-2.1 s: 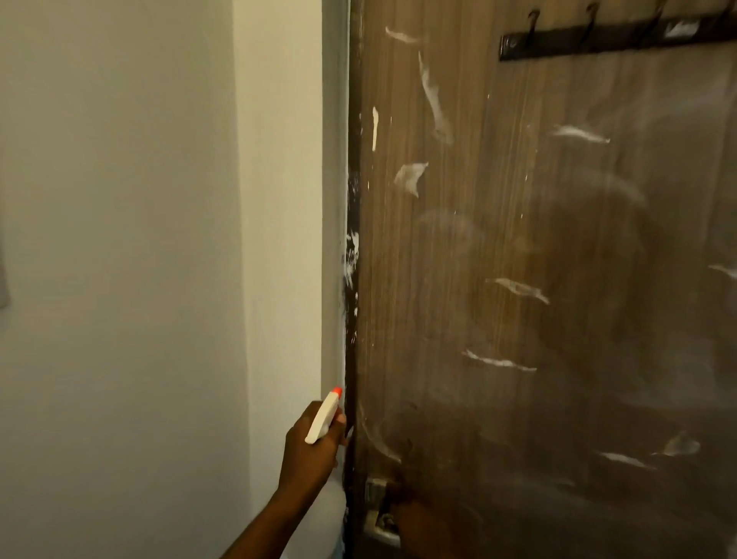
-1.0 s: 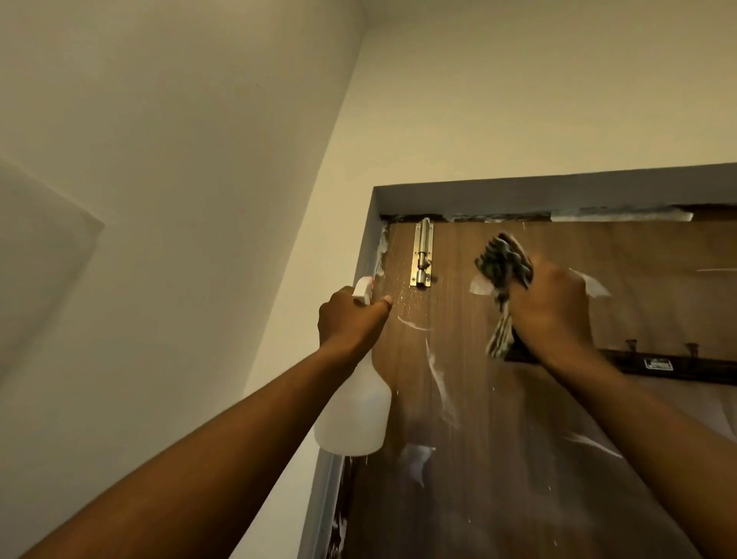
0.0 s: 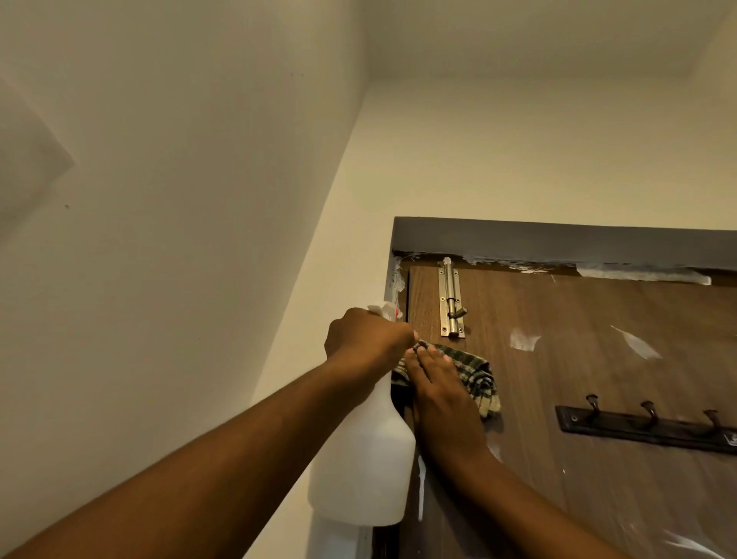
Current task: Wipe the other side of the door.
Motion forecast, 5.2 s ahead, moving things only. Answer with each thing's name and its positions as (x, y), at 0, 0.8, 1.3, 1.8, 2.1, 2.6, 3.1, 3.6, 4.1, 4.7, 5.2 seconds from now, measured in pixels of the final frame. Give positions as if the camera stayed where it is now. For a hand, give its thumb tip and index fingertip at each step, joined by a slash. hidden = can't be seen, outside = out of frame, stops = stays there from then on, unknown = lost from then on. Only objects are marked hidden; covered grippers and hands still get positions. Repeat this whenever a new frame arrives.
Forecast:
white spray bottle with red nozzle: (367, 429) (365, 423) (408, 422) (447, 411) (451, 414) (473, 400) (524, 407) (536, 388) (601, 402) (694, 405) outside
dark checkered cleaning cloth: (458, 376) (451, 360) (531, 316) (509, 296) (512, 322) (513, 294) (623, 294) (646, 300) (733, 329) outside outside
left hand: (412, 327)/(385, 326) (415, 328)/(397, 328) (460, 339)/(433, 332) (494, 316)/(459, 305) (498, 322)/(465, 315) (527, 310)/(489, 302) (581, 333)/(536, 315) (600, 309)/(554, 297) (680, 330)/(627, 317) outside/(704, 321) outside
right hand: (409, 411)/(412, 361) (405, 353)/(407, 316) (505, 309)/(502, 280) (479, 290)/(477, 264) (478, 327)/(466, 298) (471, 292)/(467, 267) (591, 288)/(589, 265) (616, 293)/(605, 270) (705, 315)/(688, 289) outside outside

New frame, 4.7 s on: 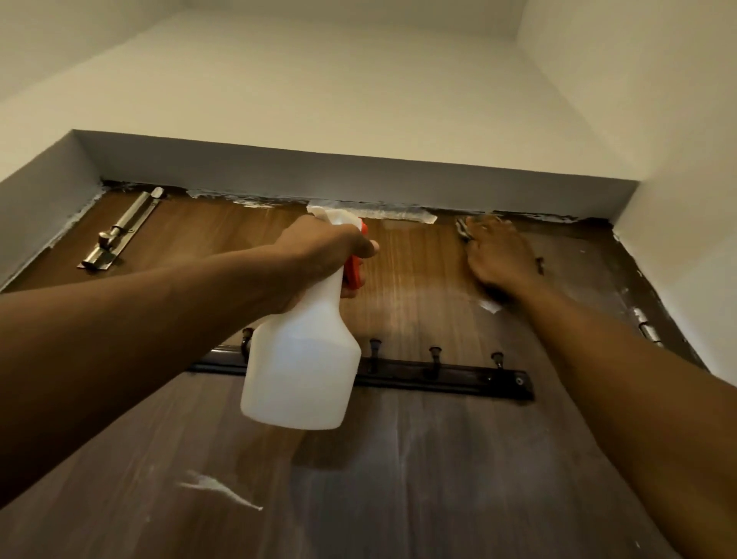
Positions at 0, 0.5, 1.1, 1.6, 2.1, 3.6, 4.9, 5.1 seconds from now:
white spray bottle with red nozzle: (309, 332) (403, 333) (469, 378) (489, 423) (447, 472) (250, 499) outside outside
dark checkered cleaning cloth: (497, 248) (533, 259) (595, 255) (615, 303) (633, 342) (422, 291) (219, 319) (244, 320)
left hand: (375, 246)/(348, 241) (472, 245)/(440, 249) (538, 279)/(490, 271) (555, 310)/(502, 300) (515, 342)/(474, 324) (338, 358)/(313, 347) (58, 334)/(47, 321) (11, 349)/outside
right hand: (470, 241)/(468, 220) (517, 256)/(510, 231) (582, 252)/(580, 235) (601, 301)/(595, 275) (621, 351)/(606, 317) (417, 286)/(390, 270) (208, 317)/(190, 327) (251, 301)/(217, 317)

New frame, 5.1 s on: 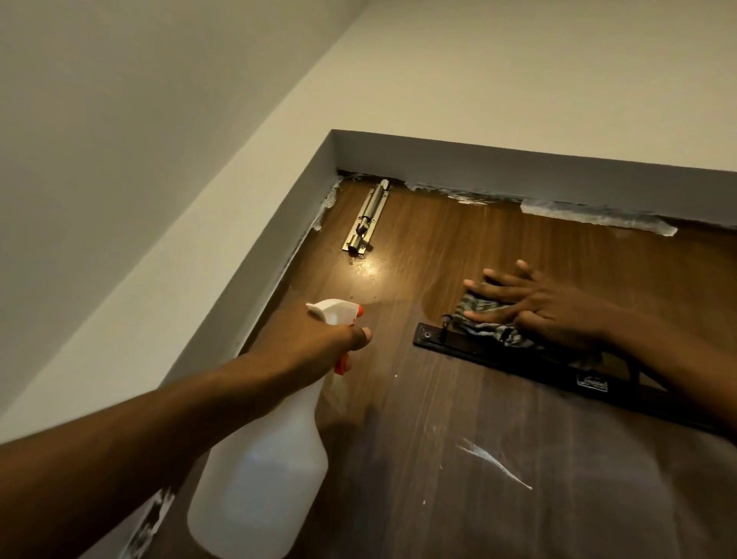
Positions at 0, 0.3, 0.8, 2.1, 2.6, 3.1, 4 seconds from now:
white spray bottle with red nozzle: (276, 444) (257, 430) (189, 418) (178, 448) (224, 476) (249, 467) outside
dark checkered cleaning cloth: (495, 318) (435, 294) (382, 330) (412, 359) (408, 324) (445, 381) (560, 463)
left hand: (364, 321)/(329, 298) (347, 315)/(314, 294) (283, 310)/(272, 298) (278, 330)/(278, 311) (318, 352)/(305, 331) (333, 346)/(318, 332) (475, 429)/(454, 407)
right hand: (509, 303)/(464, 310) (424, 271)/(394, 260) (351, 323)/(376, 287) (382, 372)/(376, 341) (377, 316)/(405, 285) (414, 399)/(430, 359) (538, 490)/(531, 434)

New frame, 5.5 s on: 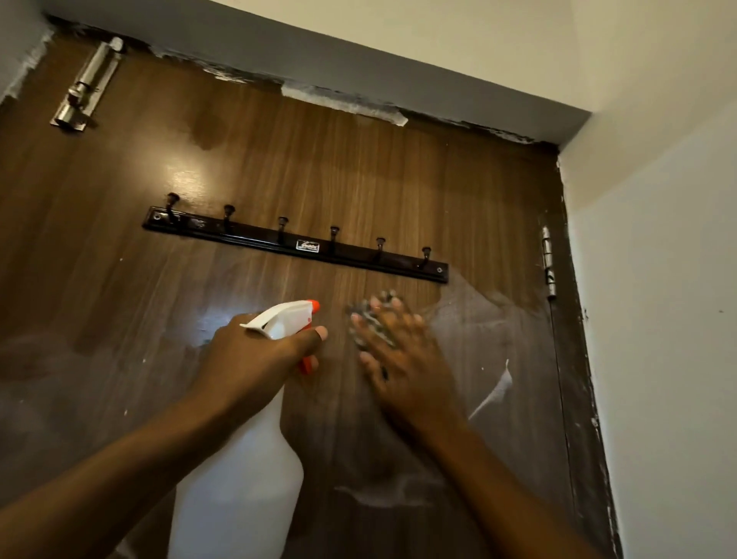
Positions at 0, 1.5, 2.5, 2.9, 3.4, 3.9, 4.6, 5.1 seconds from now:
white spray bottle with red nozzle: (249, 455) (414, 544) outside outside outside outside outside outside
dark checkered cleaning cloth: (382, 326) (538, 326) (498, 384) (464, 408) (401, 408) (311, 440) (247, 379) (158, 385)
left hand: (332, 326)/(296, 305) (468, 401)/(424, 379) (431, 477)/(395, 438) (368, 498)/(339, 455) (269, 504)/(249, 467) (173, 502)/(153, 455) (52, 434)/(52, 401) outside
right hand: (369, 351)/(364, 313) (515, 332)/(520, 301) (474, 400)/(478, 365) (451, 435)/(444, 393) (400, 441)/(377, 403) (311, 478)/(279, 440) (235, 410)/(218, 363) (144, 424)/(124, 374)

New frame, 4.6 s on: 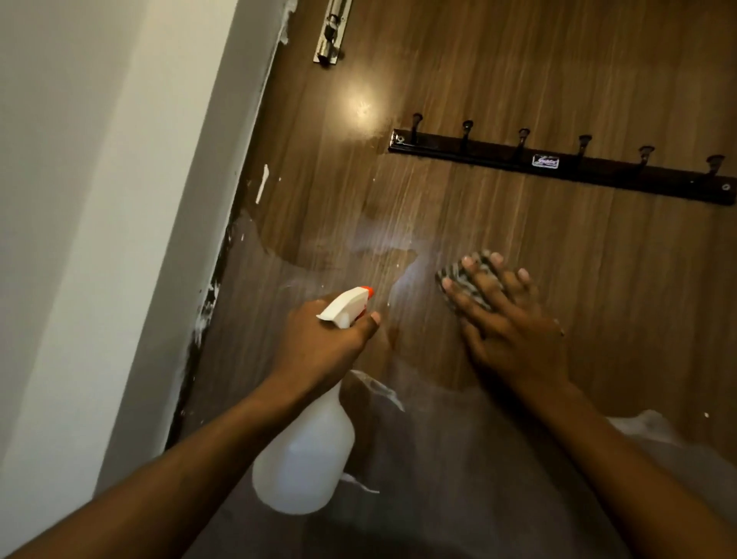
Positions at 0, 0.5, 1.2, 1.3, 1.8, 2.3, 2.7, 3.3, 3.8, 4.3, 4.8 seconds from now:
white spray bottle with red nozzle: (316, 415) (253, 419) (149, 388) (132, 390) (100, 403) (95, 451) (131, 467) (223, 490) (307, 524) (382, 554) outside
dark checkered cleaning cloth: (481, 292) (409, 287) (294, 234) (272, 262) (243, 271) (262, 297) (337, 342) (408, 339) (505, 384) (570, 421) (651, 453)
left hand: (373, 307)/(358, 286) (322, 310)/(307, 311) (222, 289)/(208, 274) (208, 287)/(197, 268) (179, 298)/(180, 287) (178, 344)/(176, 325) (204, 360)/(200, 342) (289, 390)/(279, 367) (374, 421)/(348, 396) (446, 447)/(419, 415) (511, 483)/(476, 439)
right hand: (469, 317)/(456, 274) (401, 316)/(384, 276) (268, 253)/(267, 220) (241, 287)/(235, 251) (217, 287)/(216, 253) (231, 318)/(231, 279) (315, 362)/(310, 322) (383, 357)/(384, 319) (481, 402)/(478, 361) (546, 442)/(540, 399) (616, 474)/(616, 426)

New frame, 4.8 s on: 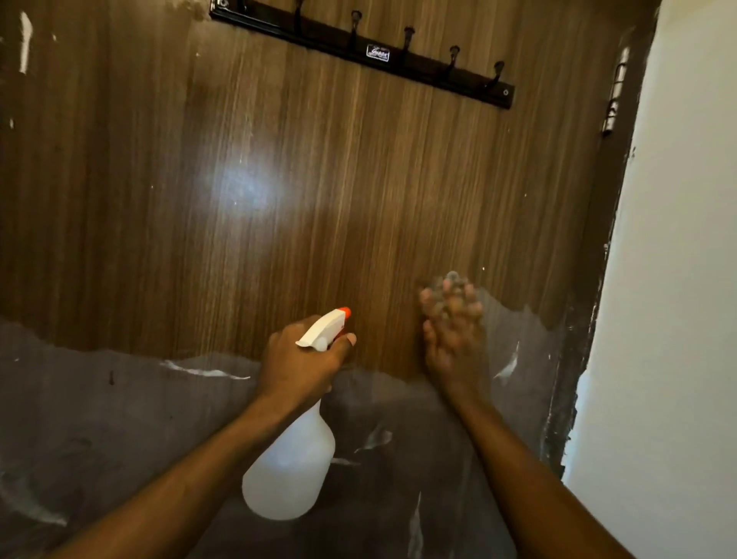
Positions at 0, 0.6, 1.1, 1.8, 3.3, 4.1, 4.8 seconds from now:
white spray bottle with red nozzle: (297, 424) (408, 432) (460, 499) outside outside outside outside
dark checkered cleaning cloth: (450, 300) (539, 281) (566, 306) (505, 377) (295, 367) (192, 407) (65, 343)
left hand: (351, 334)/(327, 311) (448, 349)/(419, 344) (484, 404)/(450, 387) (459, 471)/(427, 451) (210, 442)/(180, 434) (39, 462)/outside outside
right hand: (430, 319)/(431, 286) (517, 294)/(524, 263) (546, 320)/(552, 292) (484, 400)/(482, 370) (277, 393)/(262, 359) (192, 437)/(152, 418) (57, 374)/(24, 336)

